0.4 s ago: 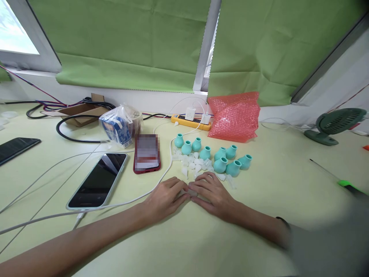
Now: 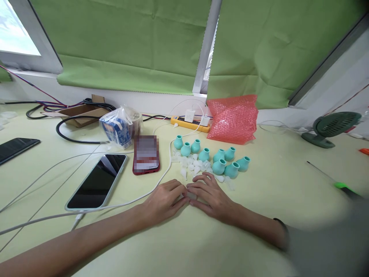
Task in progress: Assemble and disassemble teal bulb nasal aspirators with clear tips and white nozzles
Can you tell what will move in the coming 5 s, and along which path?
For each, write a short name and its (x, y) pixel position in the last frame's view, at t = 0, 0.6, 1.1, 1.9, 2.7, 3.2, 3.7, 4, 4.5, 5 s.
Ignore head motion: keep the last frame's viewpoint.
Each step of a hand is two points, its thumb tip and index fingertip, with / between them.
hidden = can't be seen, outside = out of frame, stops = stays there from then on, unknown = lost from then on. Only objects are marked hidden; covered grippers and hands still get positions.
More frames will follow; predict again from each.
teal bulb: (204, 155) (204, 152) (205, 148) (179, 202) (179, 202) (181, 205) (172, 195) (174, 196) (173, 196) (174, 199)
clear plastic tip tube: (189, 195) (189, 197) (204, 191) (195, 200) (192, 199) (193, 202) (186, 188) (188, 192) (187, 189) (188, 192)
left hand: (187, 198)/(186, 199) (212, 157)/(206, 150) (210, 150)/(208, 143) (190, 205)/(188, 198) (189, 204)/(182, 201) (191, 209)/(190, 195) (185, 195)/(182, 193) (185, 198)/(184, 191) (188, 197)/(186, 192) (188, 200)/(185, 200)
right hand: (192, 200)/(188, 193) (193, 201)/(189, 197) (204, 197)/(202, 187) (199, 204)/(195, 195) (194, 207)/(190, 206) (192, 211)/(188, 210) (201, 191)/(198, 182) (200, 192)/(196, 190) (200, 193)/(202, 187) (199, 198)/(204, 193)

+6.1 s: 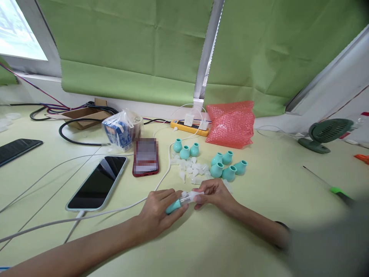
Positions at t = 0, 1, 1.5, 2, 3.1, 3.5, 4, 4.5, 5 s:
teal bulb: (173, 206) (174, 204) (249, 142) (242, 152) (241, 154) stops
clear plastic tip tube: (184, 199) (188, 199) (263, 130) (248, 144) (246, 147) stops
white cone nozzle: (194, 195) (199, 196) (271, 124) (252, 141) (249, 143) stops
clear plastic tip tube: hidden hidden (197, 181) (197, 181) (197, 181) (197, 181) (197, 181) (197, 183) (189, 199)
left hand: (185, 205)/(183, 203) (184, 207)/(187, 194) (178, 203)/(187, 190) (178, 204)/(188, 196) (178, 204)/(188, 196) (178, 204)/(189, 197) (178, 204)/(189, 197) (179, 203)/(189, 194) (185, 201)/(187, 197)
right hand: (196, 202)/(199, 199) (197, 204)/(193, 191) (278, 121)/(273, 119) (252, 138)/(253, 138) (255, 133)/(254, 133) (234, 141)/(230, 140) (197, 184)/(190, 177) (195, 186)/(189, 180) (190, 195)/(186, 186)

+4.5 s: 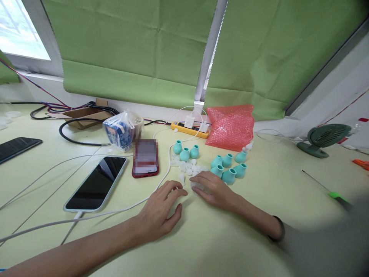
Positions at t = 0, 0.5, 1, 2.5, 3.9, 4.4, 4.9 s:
clear plastic tip tube: (197, 185) (189, 202) (184, 199) (183, 195) stops
left hand: (179, 205)/(188, 196) (185, 204)/(186, 199) (183, 204)/(181, 199) (182, 199)/(184, 185) (181, 199)/(181, 196) (182, 200)/(186, 191) (181, 201)/(185, 195)
right hand: (195, 189)/(189, 182) (190, 198)/(186, 188) (195, 194)/(190, 182) (191, 198)/(189, 199) (188, 198)/(185, 196) (190, 201)/(185, 198) (188, 201)/(185, 194)

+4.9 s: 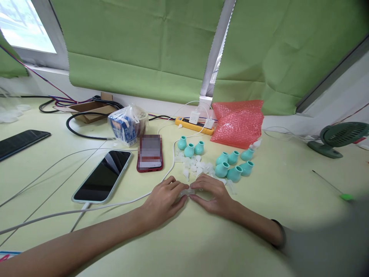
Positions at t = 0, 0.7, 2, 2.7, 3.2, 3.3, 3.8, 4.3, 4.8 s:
teal bulb: (222, 170) (222, 170) (222, 170) (222, 170) (220, 172) (221, 171) (201, 186) (188, 199) (176, 195)
clear plastic tip tube: (187, 192) (187, 192) (187, 194) (205, 170) (223, 167) (224, 164) (212, 175) (198, 193) (201, 192)
left hand: (185, 197)/(189, 190) (185, 196)/(188, 189) (185, 196)/(187, 193) (185, 194)/(189, 178) (182, 197)/(191, 187) (182, 197)/(191, 188) (191, 208)/(193, 178) (189, 208)/(198, 193) (188, 200)/(186, 191)
right hand: (193, 196)/(189, 190) (192, 197)/(189, 193) (192, 198)/(187, 193) (211, 175)/(209, 169) (226, 169)/(222, 168) (227, 168)/(223, 167) (214, 183)/(215, 175) (203, 199)/(201, 193) (207, 201)/(201, 190)

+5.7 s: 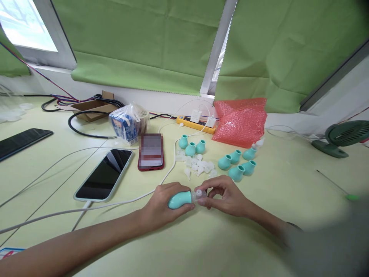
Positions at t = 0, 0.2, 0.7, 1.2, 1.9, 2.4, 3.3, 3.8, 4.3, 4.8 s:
teal bulb: (180, 200) (180, 200) (182, 205) (173, 190) (171, 188) (171, 187) (172, 192) (171, 191) (221, 144) (216, 147)
clear plastic tip tube: (198, 196) (198, 196) (198, 200) (191, 183) (188, 181) (189, 181) (188, 187) (187, 182) (226, 134) (220, 140)
white cone nozzle: hidden hidden hidden hidden (196, 174) (201, 178) (197, 186) (196, 178) (228, 128) (223, 135)
left hand: (193, 205)/(191, 194) (193, 205)/(191, 194) (192, 210)/(192, 197) (187, 191)/(187, 183) (185, 189)/(185, 183) (187, 188)/(185, 183) (188, 195)/(187, 188) (187, 193)/(189, 188) (179, 183)/(185, 181) (181, 187)/(185, 186)
right hand: (199, 203)/(195, 196) (200, 205)/(196, 198) (196, 202)/(199, 204) (200, 175)/(191, 166) (195, 177)/(193, 170) (204, 184)/(198, 176) (201, 191)/(189, 183) (197, 177)/(189, 176) (226, 126)/(229, 134) (227, 132)/(224, 130)

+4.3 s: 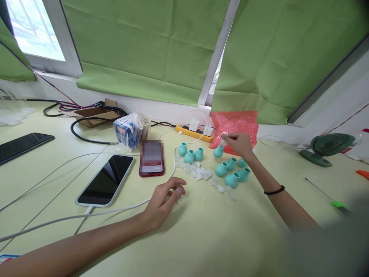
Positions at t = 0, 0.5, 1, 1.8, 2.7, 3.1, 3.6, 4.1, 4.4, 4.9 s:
white cone nozzle: (225, 138) (220, 144) stops
small white valve piece: hidden hidden hidden hidden (185, 187) (184, 188) (184, 190) (184, 193) (187, 196) (188, 197)
clear plastic tip tube: hidden hidden hidden hidden hidden (207, 195) (205, 192) (193, 207) (192, 204) (193, 203)
left hand: (181, 187)/(186, 186) (182, 192)/(187, 191) (181, 195)/(186, 198) (182, 197)/(187, 199) (185, 186)/(187, 190) (187, 188)/(187, 195) (185, 193)/(184, 196) (185, 194)/(186, 197) (186, 199)/(189, 202) (186, 202)/(187, 204)
right hand: (223, 136)/(225, 143) (224, 141)/(221, 139) (201, 180)/(192, 172) (196, 180)/(192, 179) (188, 189)/(185, 188) (191, 183)/(187, 183) (205, 191)/(207, 189) (195, 211)/(192, 206) (194, 207)/(192, 205) (193, 207)/(191, 203)

